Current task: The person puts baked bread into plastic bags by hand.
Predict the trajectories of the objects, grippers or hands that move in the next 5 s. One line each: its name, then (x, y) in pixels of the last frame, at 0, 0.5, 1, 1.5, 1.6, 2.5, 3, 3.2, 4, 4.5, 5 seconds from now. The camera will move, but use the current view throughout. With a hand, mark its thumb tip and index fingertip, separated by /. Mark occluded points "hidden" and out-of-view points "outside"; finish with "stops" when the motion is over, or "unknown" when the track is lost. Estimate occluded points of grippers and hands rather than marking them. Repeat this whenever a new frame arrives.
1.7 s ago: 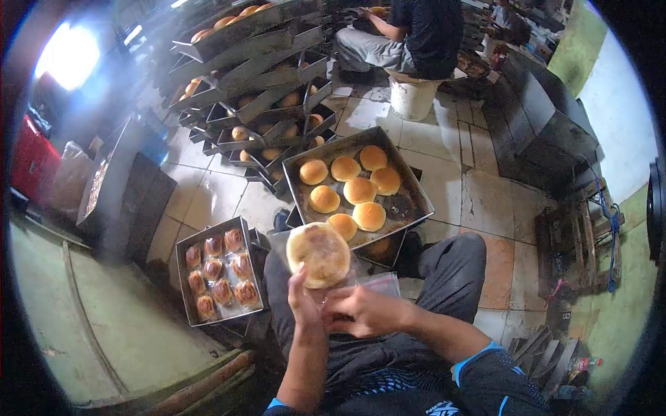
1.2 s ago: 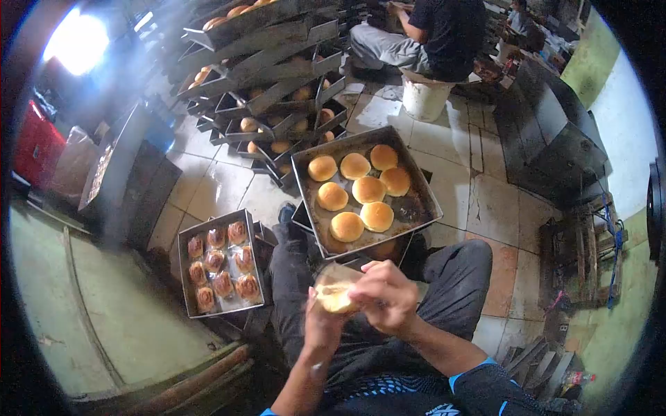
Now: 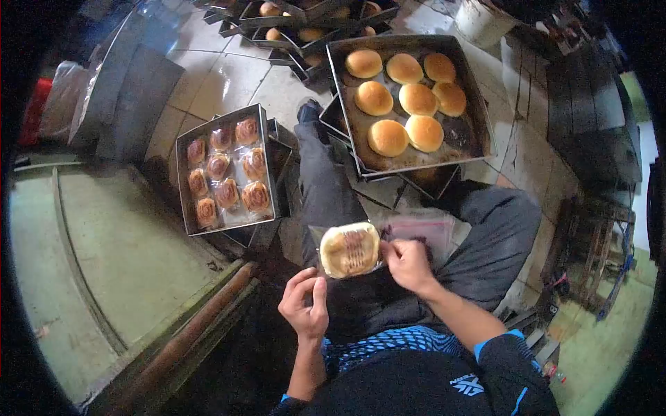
round bun in a clear printed bag: (350, 251) (398, 177) (467, 135) stops
round golden bun: (424, 133) (424, 133) (424, 133) (424, 133) (424, 133) (440, 140) (433, 233) (430, 230) (376, 197) (413, 255) (332, 215)
clear printed plastic bag: hidden hidden (420, 236) (419, 200) (385, 182) (353, 193) (382, 222) (421, 239) (398, 231) (415, 255) (332, 221)
left hand: (315, 277)/(315, 277) (336, 198)/(335, 190) (416, 233)/(412, 229) (361, 186)/(365, 185) (324, 182)/(325, 179) (309, 177)/(315, 175) (339, 192)/(338, 187) (359, 210)/(369, 171) (345, 198)/(371, 165) (367, 261)/(350, 217) (298, 238)/(295, 235)
right hand: (386, 241)/(393, 253) (413, 167)/(417, 157) (430, 239)/(428, 235) (467, 204)/(468, 200) (446, 171)/(440, 169) (462, 131)/(458, 135) (459, 249)/(441, 222) (439, 279)/(446, 235) (404, 336)/(410, 329) (439, 246)/(440, 233) (375, 219)/(379, 215)

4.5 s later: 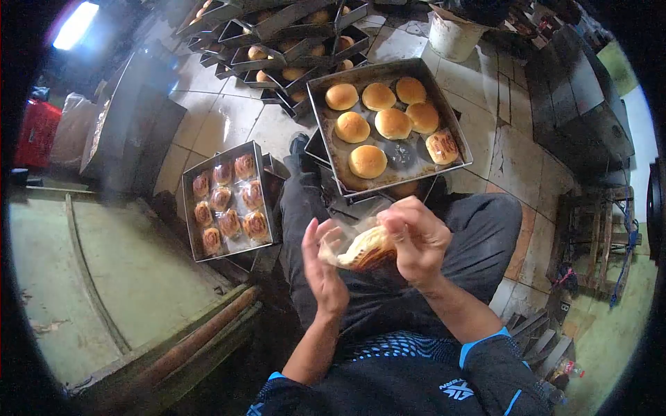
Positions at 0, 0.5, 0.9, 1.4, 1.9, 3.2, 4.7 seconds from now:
round golden bun: (364, 245) (315, 227) (316, 219) (313, 238) (411, 154) stops
round golden bun: (367, 161) (367, 161) (367, 161) (367, 161) (367, 161) (367, 161) (294, 191)
clear printed plastic bag: (361, 242) (317, 232) (318, 220) (313, 239) (411, 154) stops
clear printed plastic bag: hidden hidden hidden hidden hidden (331, 198) (300, 205)
left hand: (326, 253)/(317, 223) (279, 245)/(277, 242) (269, 228)/(277, 232) (275, 228)/(279, 231) (375, 228)/(374, 217) (284, 188)/(288, 185) (261, 218)/(291, 180)
right hand: (380, 232)/(380, 222) (337, 222)/(341, 220) (338, 190)/(345, 210) (316, 249)/(305, 219) (423, 167)/(426, 172) (375, 178)/(373, 176) (368, 308)/(350, 298)

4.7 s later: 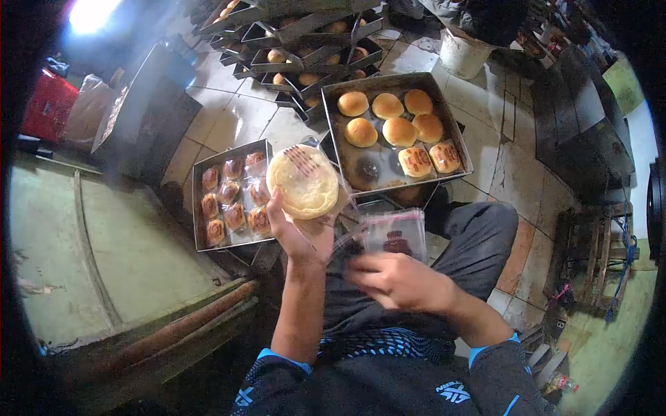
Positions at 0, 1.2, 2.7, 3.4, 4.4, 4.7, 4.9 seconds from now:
round golden bun: (303, 183) (312, 213) (373, 163) stops
round golden bun: (361, 132) (361, 132) (361, 132) (361, 132) (358, 133) (369, 137) (358, 170)
clear printed plastic bag: (308, 194) (312, 218) (373, 163) stops
clear printed plastic bag: hidden hidden hidden (397, 190) (308, 183) (315, 167) (343, 177)
left hand: (274, 192)/(304, 164) (281, 222)/(277, 219) (375, 220)/(369, 205) (361, 206)/(357, 191) (276, 179)/(280, 177) (287, 173)/(290, 172) (320, 177)/(323, 167)
right hand: (365, 290)/(348, 279) (343, 201)/(342, 200) (389, 180)/(393, 182) (430, 174)/(427, 169) (345, 128)/(357, 124) (385, 131)/(379, 126) (367, 192)/(365, 161)

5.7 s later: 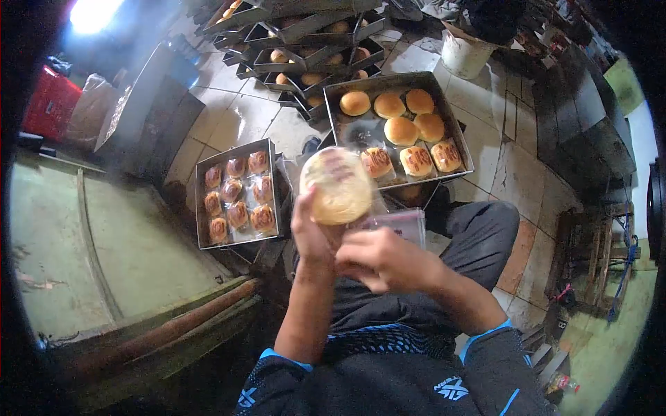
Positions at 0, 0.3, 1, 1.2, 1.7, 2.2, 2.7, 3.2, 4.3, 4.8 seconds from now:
round golden bun: (336, 186) (320, 194) (317, 205) (319, 202) (329, 247) (348, 182) (365, 127) stops
round golden bun: (355, 103) (355, 103) (355, 103) (355, 103) (355, 103) (355, 103) (355, 103) (355, 103) (369, 141) (344, 195)
clear printed plastic bag: (336, 196) (321, 204) (320, 213) (323, 210) (330, 249) (349, 183) (365, 127) stops
clear printed plastic bag: hidden hidden hidden hidden hidden hidden (379, 220) (377, 179) (319, 164) (338, 188)
left hand: (305, 185)/(332, 166) (286, 194)/(318, 180) (289, 216)/(285, 212) (298, 205)/(295, 207) (291, 253)/(294, 257) (280, 189)/(282, 187) (379, 218)/(376, 218) (340, 179)/(346, 180) (287, 174)/(292, 176) (351, 254)/(320, 181)
right hand: (348, 281)/(346, 272) (368, 225)/(370, 209) (347, 199)/(347, 195) (327, 191)/(337, 189) (360, 228)/(369, 241) (346, 159)/(353, 153) (392, 219)/(390, 215) (419, 167)/(415, 163) (403, 143)/(388, 133) (368, 257)/(347, 221)

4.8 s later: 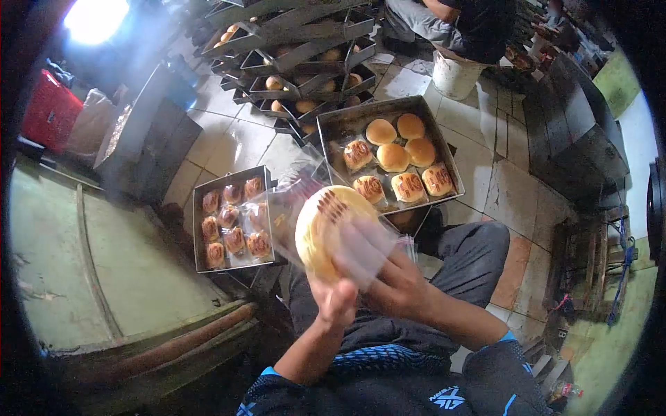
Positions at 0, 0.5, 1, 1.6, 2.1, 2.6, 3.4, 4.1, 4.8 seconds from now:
round golden bun: (333, 231) (301, 211) (303, 218) (321, 241) (316, 221) (314, 274) (349, 130) stops
clear printed plastic bag: (328, 224) (306, 219) (307, 227) (326, 249) (320, 225) (316, 276) (349, 130) stops
clear printed plastic bag: hidden hidden hidden hidden hidden hidden (375, 253) (388, 265) (406, 260)
left hand: (339, 285)/(311, 216) (267, 221)/(296, 194) (275, 218)/(304, 201) (280, 252)/(274, 247) (268, 211)/(273, 219) (274, 270)/(281, 279) (364, 244)/(364, 242) (377, 243)/(377, 226) (373, 291)/(367, 239)
right hand: (357, 285)/(336, 255) (360, 307)/(342, 292) (360, 251)/(361, 236) (342, 229)/(342, 220) (310, 184)/(321, 194) (344, 245)/(348, 243) (373, 233)/(372, 232) (398, 235)/(396, 230) (458, 240)/(457, 237)

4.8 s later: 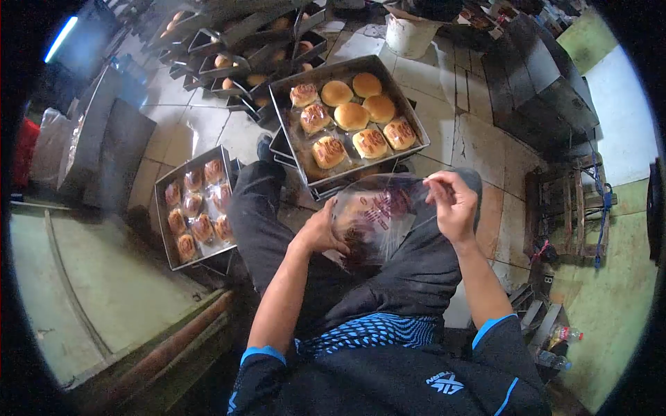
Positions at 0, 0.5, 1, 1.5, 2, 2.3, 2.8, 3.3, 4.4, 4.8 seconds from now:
round golden bun: (336, 93) (336, 93) (339, 94) (371, 69) (337, 183) (301, 187) (281, 178) (283, 173) (267, 205) (271, 202)
clear printed plastic bag: (380, 213) (331, 174) (281, 171) (282, 166) (293, 186) (279, 173) (283, 179) (291, 179) (265, 207) (269, 200)
left hand: (350, 252)/(335, 199) (288, 166)/(293, 165) (239, 171)/(243, 176) (241, 167)/(246, 168) (258, 187)/(259, 186) (235, 189)/(266, 159) (291, 196)/(269, 160) (268, 174)/(281, 156) (246, 225)/(243, 225) (239, 219)/(246, 223)
right hand: (432, 182)/(431, 179) (376, 161)/(377, 157) (324, 83)/(333, 82) (377, 52)/(370, 56) (357, 178)/(346, 165) (328, 223)/(317, 190) (317, 237)/(281, 203) (312, 263)/(302, 254) (293, 196)/(295, 196) (296, 175)/(307, 192)

